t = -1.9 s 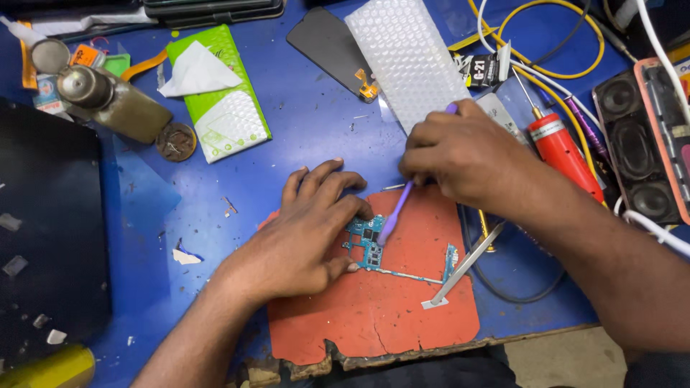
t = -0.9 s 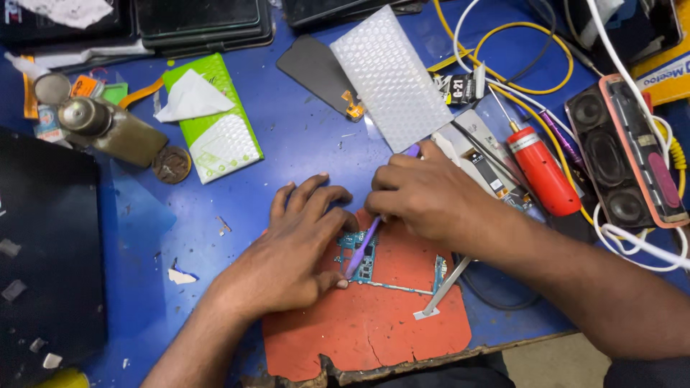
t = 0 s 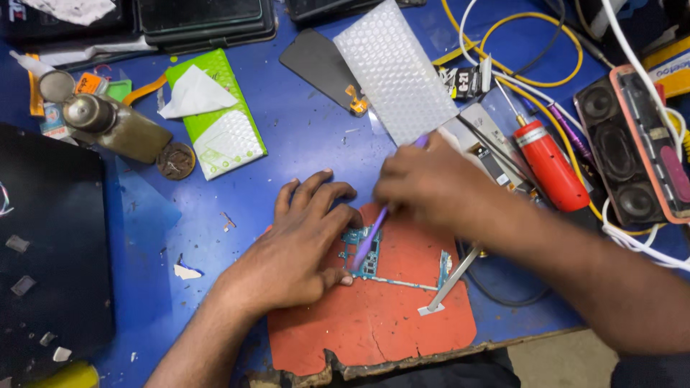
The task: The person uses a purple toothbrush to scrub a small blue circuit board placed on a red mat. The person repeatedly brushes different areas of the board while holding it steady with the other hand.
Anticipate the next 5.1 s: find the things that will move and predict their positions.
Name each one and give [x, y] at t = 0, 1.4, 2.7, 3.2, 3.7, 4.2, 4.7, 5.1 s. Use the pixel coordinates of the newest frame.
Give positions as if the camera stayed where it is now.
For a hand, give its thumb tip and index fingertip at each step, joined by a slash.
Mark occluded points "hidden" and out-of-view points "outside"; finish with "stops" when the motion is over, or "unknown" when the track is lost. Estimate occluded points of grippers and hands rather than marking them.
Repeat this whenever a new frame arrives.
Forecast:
purple toothbrush: [384, 211] [389, 219] [381, 228] [397, 193] [386, 217] [382, 229] [399, 194] [383, 225]
right hand: [405, 202]/[387, 198] [414, 213]/[389, 209] [405, 212]/[389, 207] [408, 204]/[389, 198] [404, 216]/[385, 208] [399, 215]/[384, 211] [404, 208]/[390, 202] [399, 213]/[380, 209]

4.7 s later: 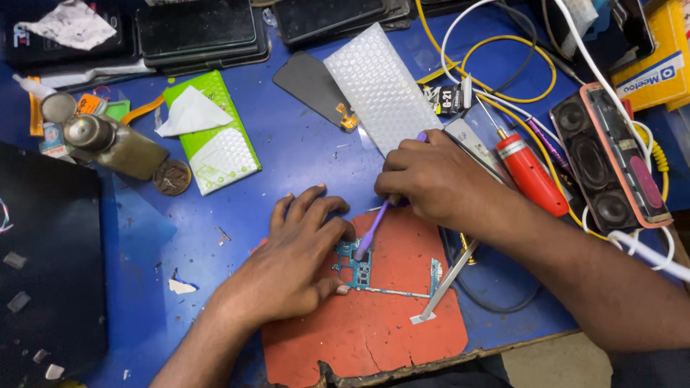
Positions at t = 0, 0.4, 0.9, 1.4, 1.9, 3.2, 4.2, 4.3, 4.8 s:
purple toothbrush: [387, 203] [373, 233] [381, 203] [381, 201] [374, 223] [383, 220] [384, 200] [373, 226] [390, 201]
right hand: [393, 215]/[380, 211] [388, 220]/[370, 217] [395, 210]/[379, 205] [390, 204]/[381, 204] [389, 212]/[379, 210] [393, 220]/[380, 219] [394, 210]/[378, 203] [395, 210]/[380, 207] [402, 202]/[395, 200]

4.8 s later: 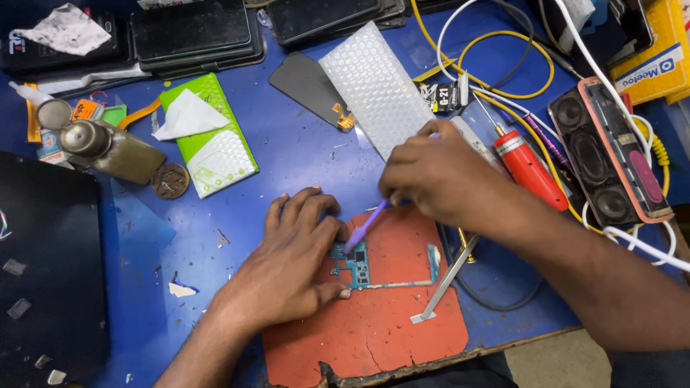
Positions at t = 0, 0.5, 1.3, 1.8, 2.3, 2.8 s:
purple toothbrush: [388, 200] [384, 214] [395, 206] [376, 219] [395, 201] [384, 223]
small blue circuit board: [357, 264] [350, 252] stops
left hand: [342, 295]/[340, 235] [346, 288]/[325, 227] [348, 284]/[332, 220] stops
right hand: [399, 201]/[392, 200] [405, 219]/[394, 213] [406, 221]/[392, 214] [392, 229]/[390, 215] [398, 224]/[391, 212] [403, 238]/[393, 226]

